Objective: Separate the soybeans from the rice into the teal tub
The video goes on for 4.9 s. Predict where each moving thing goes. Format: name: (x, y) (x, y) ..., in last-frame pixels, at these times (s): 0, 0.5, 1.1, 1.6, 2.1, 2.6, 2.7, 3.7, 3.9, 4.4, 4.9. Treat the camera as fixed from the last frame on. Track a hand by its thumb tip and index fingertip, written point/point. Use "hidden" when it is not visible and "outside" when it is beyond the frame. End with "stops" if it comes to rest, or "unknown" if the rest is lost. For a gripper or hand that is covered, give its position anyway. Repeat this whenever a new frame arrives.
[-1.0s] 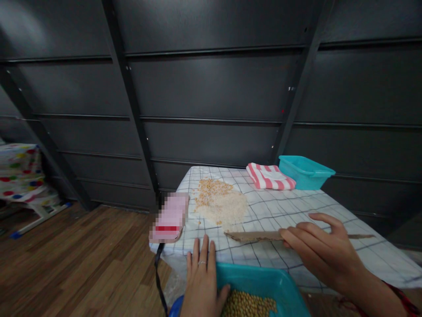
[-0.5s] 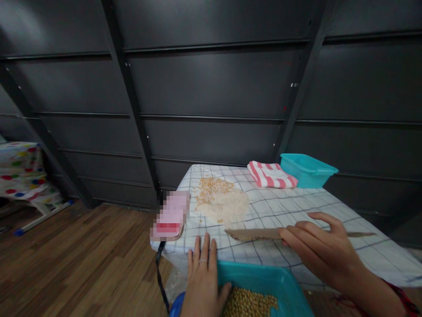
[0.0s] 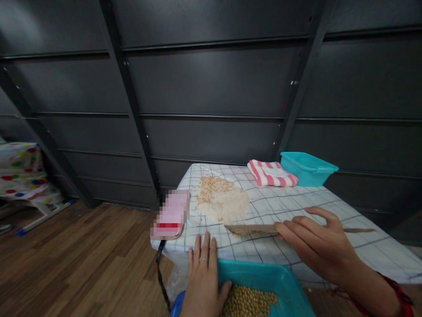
brown cardboard sheet: (289, 229) (284, 228) (279, 237) (287, 244) (286, 249) (292, 271) (293, 269) (264, 219) (262, 225) (259, 227) (258, 223)
right hand: (288, 233)/(276, 230) (283, 231)/(271, 230) (287, 240)/(272, 242) (297, 248)/(277, 247) (297, 260)/(274, 255) (321, 284)/(293, 283) (322, 277)/(295, 277) (254, 219)/(245, 215) (253, 224)/(245, 220) (251, 230)/(242, 224) (247, 224)/(240, 218)

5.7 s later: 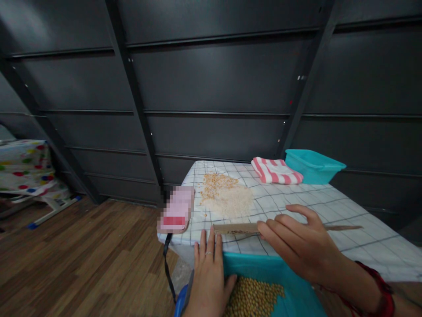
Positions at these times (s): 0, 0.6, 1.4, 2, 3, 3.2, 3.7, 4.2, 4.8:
brown cardboard sheet: (278, 229) (284, 235) (285, 237) (291, 245) (274, 222) (271, 231) (261, 200) (259, 203) (217, 170)
left hand: (223, 272)/(220, 236) (224, 271)/(221, 240) (225, 265)/(213, 231) (222, 269)/(212, 229) (224, 270)/(226, 240) (222, 272)/(224, 249) (223, 272)/(227, 240) stops
right hand: (274, 236)/(258, 229) (281, 242)/(263, 236) (294, 242)/(278, 242) (313, 245)/(294, 250) (277, 228)/(265, 227) (278, 247)/(261, 242) (262, 204)/(253, 203) (262, 204)/(252, 203) (217, 171)/(216, 175)

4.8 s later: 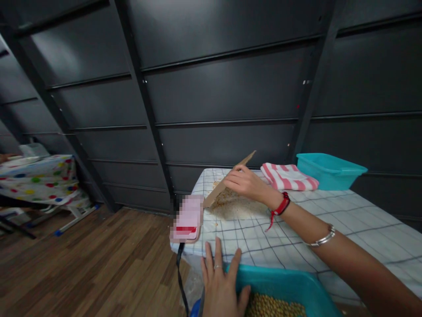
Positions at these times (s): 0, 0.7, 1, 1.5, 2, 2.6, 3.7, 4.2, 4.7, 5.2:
brown cardboard sheet: (228, 182) (216, 188) (221, 189) (213, 187) (208, 188) (211, 189) (207, 177) (213, 175) (211, 181) (209, 188)
left hand: (235, 287)/(237, 251) (236, 292)/(233, 252) (233, 294)/(231, 252) (229, 294)/(228, 250) stops
right hand: (228, 183)/(226, 186) (224, 191)/(217, 184) (231, 184)/(226, 185) (223, 182)/(217, 180) (221, 181)/(215, 185) (224, 182)/(218, 186) (217, 182)/(211, 174) (222, 178)/(216, 170) unknown

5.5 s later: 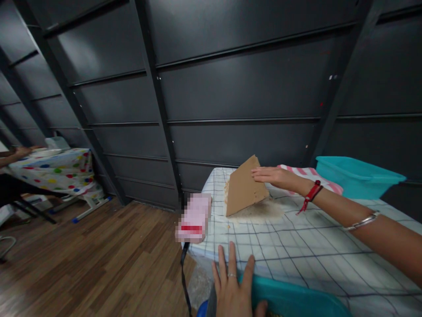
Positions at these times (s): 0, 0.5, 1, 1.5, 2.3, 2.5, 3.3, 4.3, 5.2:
brown cardboard sheet: (245, 187) (241, 191) (255, 190) (243, 196) (264, 176) (270, 182) (292, 189) (315, 201) (332, 222)
left hand: (253, 309)/(249, 259) (254, 310)/(251, 259) (253, 307)/(251, 257) (256, 308)/(252, 259) (261, 305)/(256, 257) (262, 305)/(257, 258) (270, 304)/(265, 259) (278, 306)/(270, 261) (263, 301)/(261, 260)
right hand: (262, 179)/(252, 182) (252, 191)/(243, 184) (270, 178)/(260, 184) (256, 186)/(248, 191) (272, 174)/(261, 173) (274, 182)/(262, 182) (300, 189)/(280, 186) (326, 199)/(302, 194) (352, 225)/(318, 215)

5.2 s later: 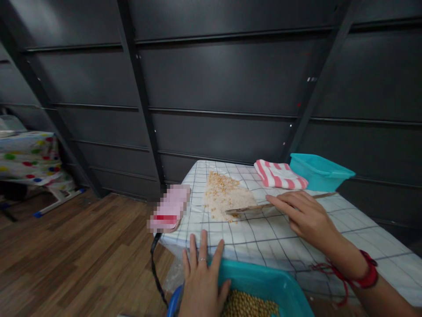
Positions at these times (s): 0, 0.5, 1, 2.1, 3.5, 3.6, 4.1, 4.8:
brown cardboard sheet: (277, 205) (285, 212) (286, 213) (292, 226) (300, 237) (308, 234) (309, 257) (302, 232)
right hand: (292, 208)/(266, 199) (301, 217)/(271, 204) (304, 220)/(273, 207) (313, 230)/(285, 224) (312, 246)/(283, 236) (315, 243)/(285, 231) (332, 284)/(288, 258) (296, 236)/(272, 226)

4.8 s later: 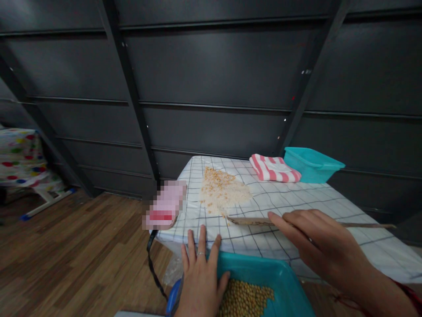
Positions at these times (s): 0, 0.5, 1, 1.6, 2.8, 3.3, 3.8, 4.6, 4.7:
brown cardboard sheet: (298, 224) (296, 236) (301, 237) (283, 213) (284, 223) (250, 191) (248, 196) (253, 211) (259, 211)
left hand: (216, 270)/(217, 237) (215, 270)/(216, 237) (213, 273)/(216, 238) (214, 272)/(216, 237) (214, 269)/(207, 234) stops
right hand: (293, 228)/(269, 219) (301, 248)/(270, 236) (312, 247)/(282, 237) (270, 220)/(250, 213) (293, 225)/(269, 220) (235, 197)/(224, 190) (233, 207)/(219, 200) (250, 219)/(234, 216) (260, 216)/(243, 214)

